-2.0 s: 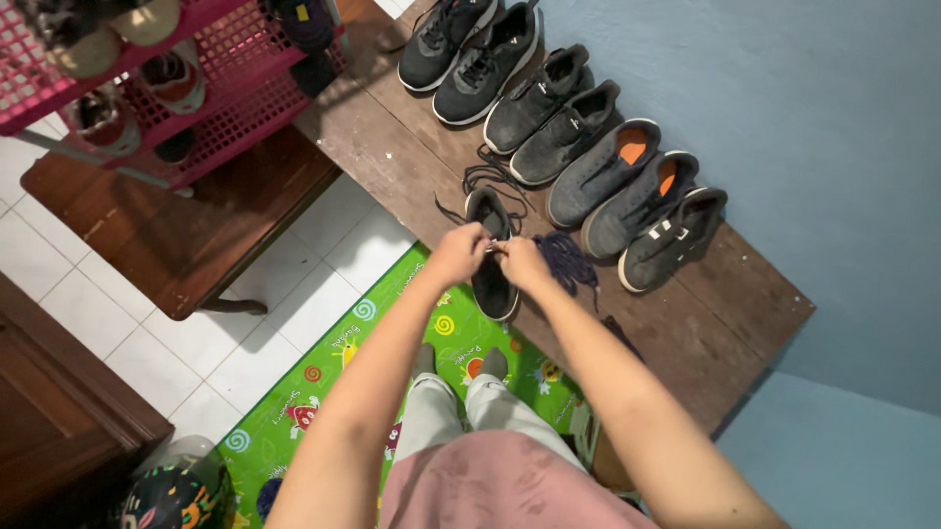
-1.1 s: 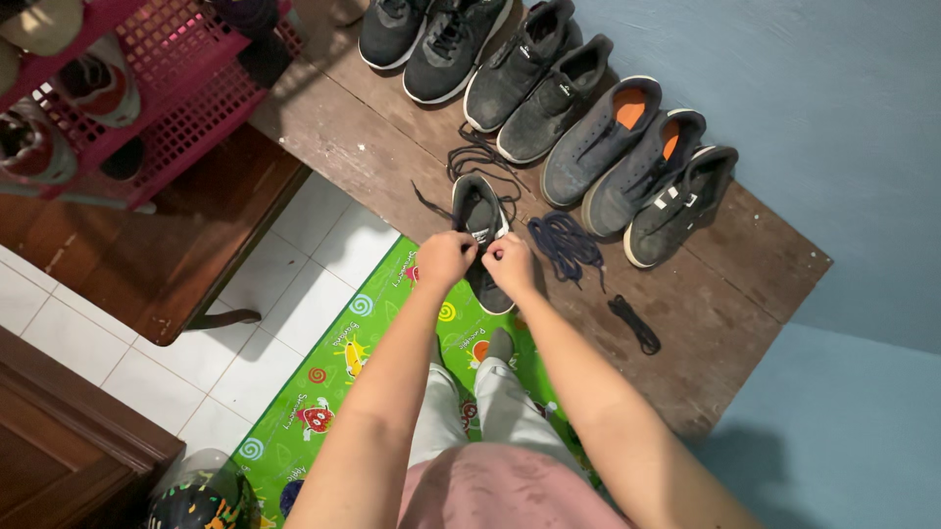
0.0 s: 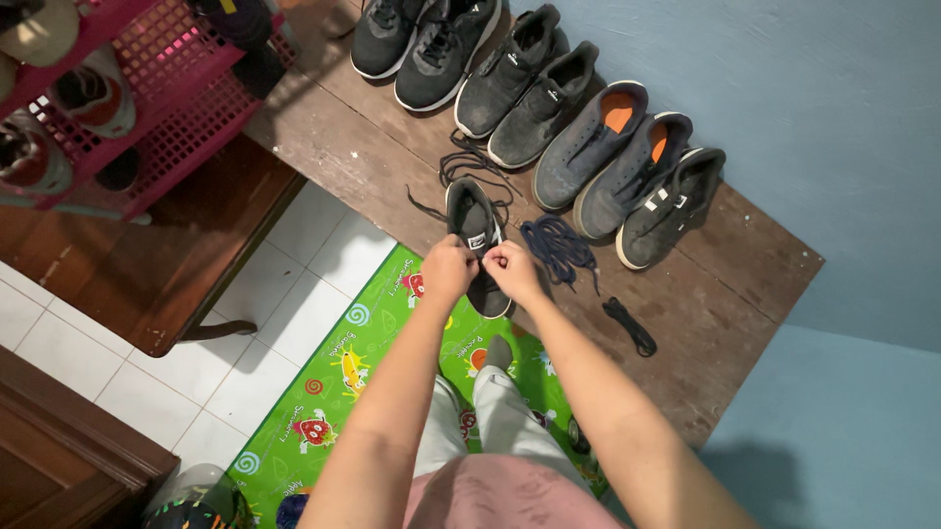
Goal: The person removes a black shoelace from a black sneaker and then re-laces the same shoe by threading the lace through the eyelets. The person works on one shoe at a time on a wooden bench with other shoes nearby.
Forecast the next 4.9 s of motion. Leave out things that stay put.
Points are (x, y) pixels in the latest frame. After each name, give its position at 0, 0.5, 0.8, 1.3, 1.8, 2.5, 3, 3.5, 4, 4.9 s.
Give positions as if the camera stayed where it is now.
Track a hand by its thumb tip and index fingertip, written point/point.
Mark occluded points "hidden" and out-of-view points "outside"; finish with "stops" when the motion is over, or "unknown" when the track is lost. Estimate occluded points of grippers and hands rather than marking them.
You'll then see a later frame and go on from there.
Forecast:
black shoelace: (479, 264) (477, 261) (473, 259) (477, 263) (475, 260) (489, 254) (507, 261) (495, 265) (485, 258) (483, 258)
left hand: (475, 262)/(473, 258) (470, 256)/(470, 253) (467, 255)/(470, 257) (466, 258)/(467, 254) (465, 256)/(467, 251) (464, 274)/(464, 237) (465, 277)/(474, 244) (487, 252)/(474, 236) (478, 245)/(478, 236) (480, 248)/(481, 241)
right hand: (486, 260)/(488, 260) (484, 257)/(483, 251) (482, 252)/(476, 239) (486, 246)/(482, 245) (476, 256)/(477, 251) (541, 219)/(532, 219) (641, 190)/(630, 196) (543, 238)/(539, 234) (501, 245)/(502, 243) (491, 248)/(496, 241)

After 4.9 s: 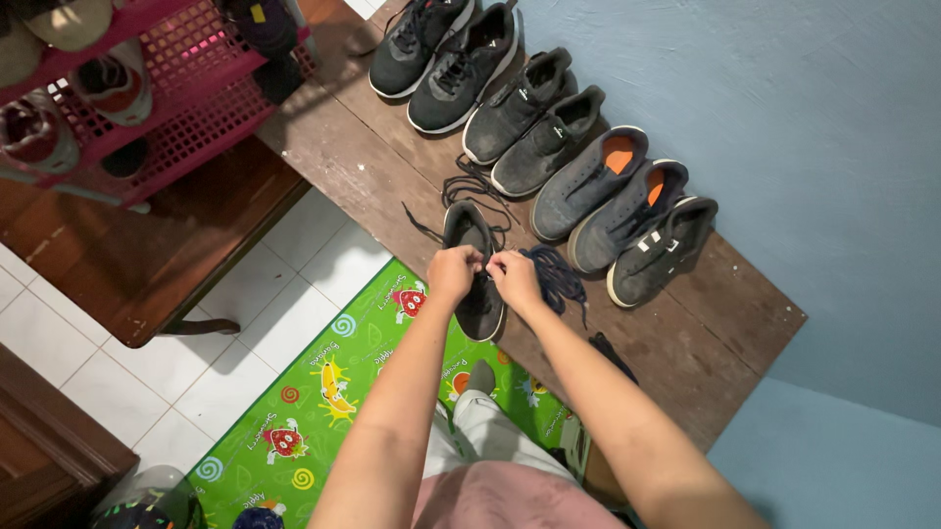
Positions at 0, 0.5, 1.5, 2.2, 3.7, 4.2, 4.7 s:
black sneaker with white stripes: (475, 272) (472, 275) (466, 270) (470, 219) (333, 202) (337, 194) (358, 203)
black shoelace: (479, 273) (466, 280) (458, 279) (470, 246) (310, 239) (324, 233) (343, 246)
left hand: (477, 263)/(479, 257) (433, 225)/(430, 218) (432, 264)/(426, 246) (407, 194)/(426, 179) (173, 115)/(252, 149) (219, 110)/(266, 141) (274, 164)/(301, 164)
right hand: (488, 265)/(493, 259) (499, 260)/(485, 256) (482, 270)/(487, 259) (519, 183)/(517, 174) (425, 232)/(407, 194) (440, 246)/(431, 192) (468, 219)/(457, 183)

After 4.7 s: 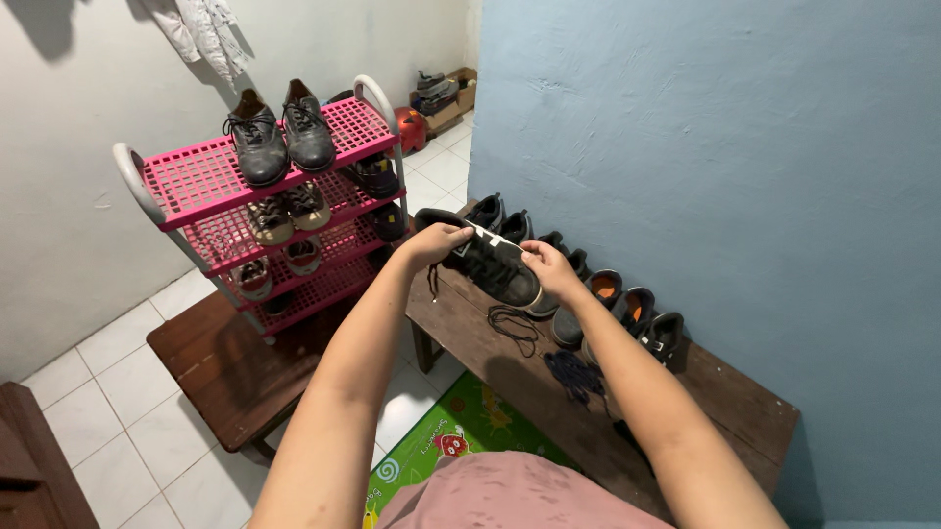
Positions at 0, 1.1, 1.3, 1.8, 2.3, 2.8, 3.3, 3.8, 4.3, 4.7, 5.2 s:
black sneaker with white stripes: (481, 260) (507, 305) (511, 331) (508, 359) stops
black shoelace: (479, 266) (508, 297) (513, 316) (516, 341) (507, 338) (495, 337) (493, 338) (495, 341) (510, 341) (523, 343) (520, 344)
left hand: (471, 230)/(469, 239) (506, 295)/(514, 277) (510, 315)/(521, 298) (514, 339)/(513, 318) (490, 340)/(496, 326) (487, 329)/(488, 322) (460, 333)/(462, 327) (456, 325)/(457, 321) (473, 334)/(482, 322) (494, 333)/(502, 320) (509, 330)/(508, 327)
right hand: (525, 254)/(520, 247) (513, 292)/(513, 271) (520, 304)/(520, 295) (518, 340)/(521, 326) (516, 335)/(517, 333) (492, 341)/(493, 331) (528, 315)/(528, 319) (536, 312)/(532, 313) (538, 320)/(533, 319) (547, 327)/(542, 322) (538, 327)/(532, 325)

